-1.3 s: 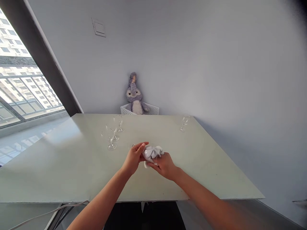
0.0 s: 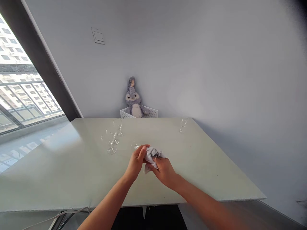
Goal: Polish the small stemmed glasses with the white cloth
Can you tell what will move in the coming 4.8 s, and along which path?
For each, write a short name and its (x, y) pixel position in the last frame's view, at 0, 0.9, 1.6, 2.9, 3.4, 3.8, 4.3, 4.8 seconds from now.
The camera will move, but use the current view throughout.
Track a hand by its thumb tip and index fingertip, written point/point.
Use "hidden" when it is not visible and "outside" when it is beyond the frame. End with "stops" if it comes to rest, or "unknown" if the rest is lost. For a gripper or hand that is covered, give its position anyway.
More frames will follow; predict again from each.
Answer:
white cloth: (152, 157) (159, 158) (149, 148) (156, 145) (156, 165) (164, 151) (155, 164) (161, 170)
small stemmed glass: (147, 153) (152, 154) (145, 152) (147, 148) (149, 147) (154, 148) (148, 145) (184, 129)
left hand: (146, 148)/(150, 145) (145, 158)/(149, 154) (147, 158)/(148, 160) (148, 147)/(141, 144) (154, 150)/(153, 140) (161, 155)/(151, 145) (153, 151)/(143, 141) (160, 171)/(163, 161)
right hand: (149, 164)/(147, 162) (161, 161)/(158, 160) (151, 151)/(151, 156) (156, 152)/(151, 150) (162, 155)/(157, 158) (162, 152)/(159, 153) (156, 155)/(155, 151) (182, 134)/(181, 135)

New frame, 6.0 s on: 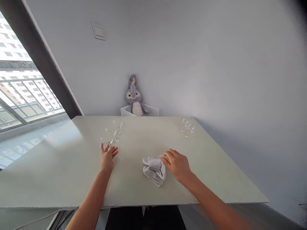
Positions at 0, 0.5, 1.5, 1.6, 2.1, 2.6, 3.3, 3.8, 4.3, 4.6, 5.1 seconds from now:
white cloth: (155, 169) (160, 167) (155, 164) (155, 169) (156, 173) (155, 167) (145, 153) (151, 152) (149, 158) (154, 153) (153, 154)
small stemmed glass: (108, 139) (113, 146) (149, 163) (148, 173) (150, 178) (148, 179) (143, 161) (149, 154) (141, 154) stops
left hand: (115, 147)/(103, 142) (121, 144)/(116, 142) (146, 165)/(146, 158) (147, 169)/(148, 175) (147, 177)/(143, 187) (143, 181)/(142, 187) (143, 168)/(143, 169) (143, 160)/(144, 147) (144, 156)/(139, 143) (143, 152)/(136, 145) (148, 157)/(139, 146)
right hand: (162, 158)/(164, 161) (165, 159)/(167, 160) (155, 173)/(152, 170) (160, 184)/(157, 179) (159, 194)/(157, 187) (160, 181)/(154, 186) (148, 157)/(146, 160) (159, 153)/(154, 149) (147, 159)/(147, 159) (155, 158)/(151, 159) (153, 160)/(150, 156)

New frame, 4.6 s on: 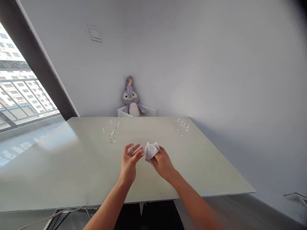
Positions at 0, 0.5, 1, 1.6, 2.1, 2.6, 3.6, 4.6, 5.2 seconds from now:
white cloth: (151, 151) (150, 153) (150, 159) (142, 175) (142, 175) (142, 175) (136, 165) (140, 148) (153, 156)
small stemmed glass: (137, 151) (139, 151) (138, 151) (143, 143) (172, 126) stops
small stemmed glass: (109, 134) (109, 134) (109, 134) (109, 134) (109, 134) (109, 134) (114, 137) (136, 142) (145, 153)
left hand: (140, 149)/(134, 144) (146, 154)/(137, 144) (146, 161)/(137, 144) (149, 147)/(141, 134) (142, 152)/(139, 144) (141, 149)/(138, 142) (120, 136)/(115, 135) (135, 145)/(136, 136) (145, 155)/(144, 159)
right hand: (153, 155)/(149, 156) (150, 158)/(147, 154) (149, 154)/(146, 156) (147, 150)/(147, 148) (170, 130)/(169, 132) (171, 129)/(171, 129) (135, 182)/(137, 178) (138, 153)/(135, 148) (154, 163)/(157, 164)

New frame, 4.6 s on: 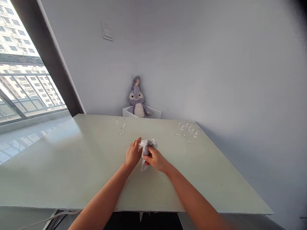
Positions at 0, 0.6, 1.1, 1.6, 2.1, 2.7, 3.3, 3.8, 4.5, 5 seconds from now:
white cloth: (146, 152) (160, 162) (161, 169) (163, 175) (164, 173) (157, 155) (156, 145) (154, 152) (155, 178) (160, 166)
small stemmed glass: (142, 145) (153, 160) (154, 168) (155, 176) (158, 169) (150, 159) (153, 148) (144, 147) (149, 153) (155, 155)
left hand: (140, 148)/(142, 139) (151, 161)/(150, 164) (152, 171)/(148, 175) (152, 179)/(149, 181) (151, 170)/(151, 164) (145, 161)/(142, 166) (149, 154)/(150, 144) (151, 148)/(143, 138) (152, 161)/(149, 143) (159, 163)/(152, 145)
right hand: (143, 157)/(141, 152) (161, 170)/(164, 172) (164, 185)/(166, 187) (164, 193)/(164, 193) (162, 183)/(161, 187) (156, 179)/(150, 158) (154, 152)/(148, 148) (153, 156)/(151, 158) (151, 170)/(151, 172) (156, 162)/(155, 156)

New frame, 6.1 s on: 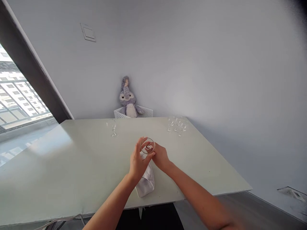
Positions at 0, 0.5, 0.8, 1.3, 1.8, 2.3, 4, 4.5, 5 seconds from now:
white cloth: (145, 182) (145, 182) (145, 182) (145, 182) (140, 173) (145, 170) (156, 162) (153, 160) (160, 146)
small stemmed glass: (148, 147) (173, 129) stops
small stemmed glass: (112, 129) (112, 129) (112, 129) (112, 129) (111, 128) (117, 131) (150, 155) (147, 155) (139, 156)
left hand: (153, 153)/(145, 138) (140, 155)/(136, 147) (139, 154)/(136, 147) (120, 147)/(117, 145) (116, 131)/(106, 129) (123, 131)/(119, 130) (147, 161)/(148, 158) (144, 164)/(145, 158) (136, 162)/(135, 169)
right hand: (149, 149)/(146, 147) (171, 133)/(171, 133) (172, 132)/(172, 133) (169, 141)/(169, 144) (142, 185)/(144, 173) (154, 158)/(153, 162) (157, 157)/(155, 166) (156, 157)/(151, 164) (167, 151)/(169, 152)

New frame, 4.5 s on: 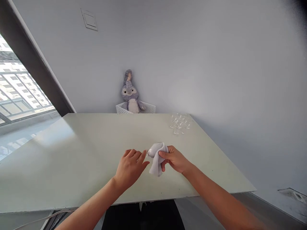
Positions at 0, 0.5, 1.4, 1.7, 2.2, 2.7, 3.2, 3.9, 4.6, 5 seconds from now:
white cloth: (158, 157) (165, 144) (148, 141) (140, 145) (147, 149) (150, 149) (148, 159) (139, 175) stops
small stemmed glass: (151, 153) (143, 153) (147, 145) (145, 141) (132, 147) (134, 149) (135, 149) (148, 143) (185, 131) (185, 132)
left hand: (147, 161)/(148, 154) (139, 158)/(137, 165) (142, 154)/(141, 146) (138, 156)/(139, 146) (137, 148)/(130, 139) (141, 151)/(131, 142) (142, 157)/(136, 139) (154, 150)/(145, 134) (131, 154)/(130, 148) (130, 159)/(132, 151)
right hand: (160, 155)/(154, 161) (171, 149)/(174, 150) (155, 139)/(151, 141) (142, 152)/(138, 148) (148, 153)/(144, 151) (145, 155)/(141, 149) (149, 152)/(145, 154) (148, 150)/(145, 148) (182, 136)/(182, 141) (184, 142)/(185, 139)

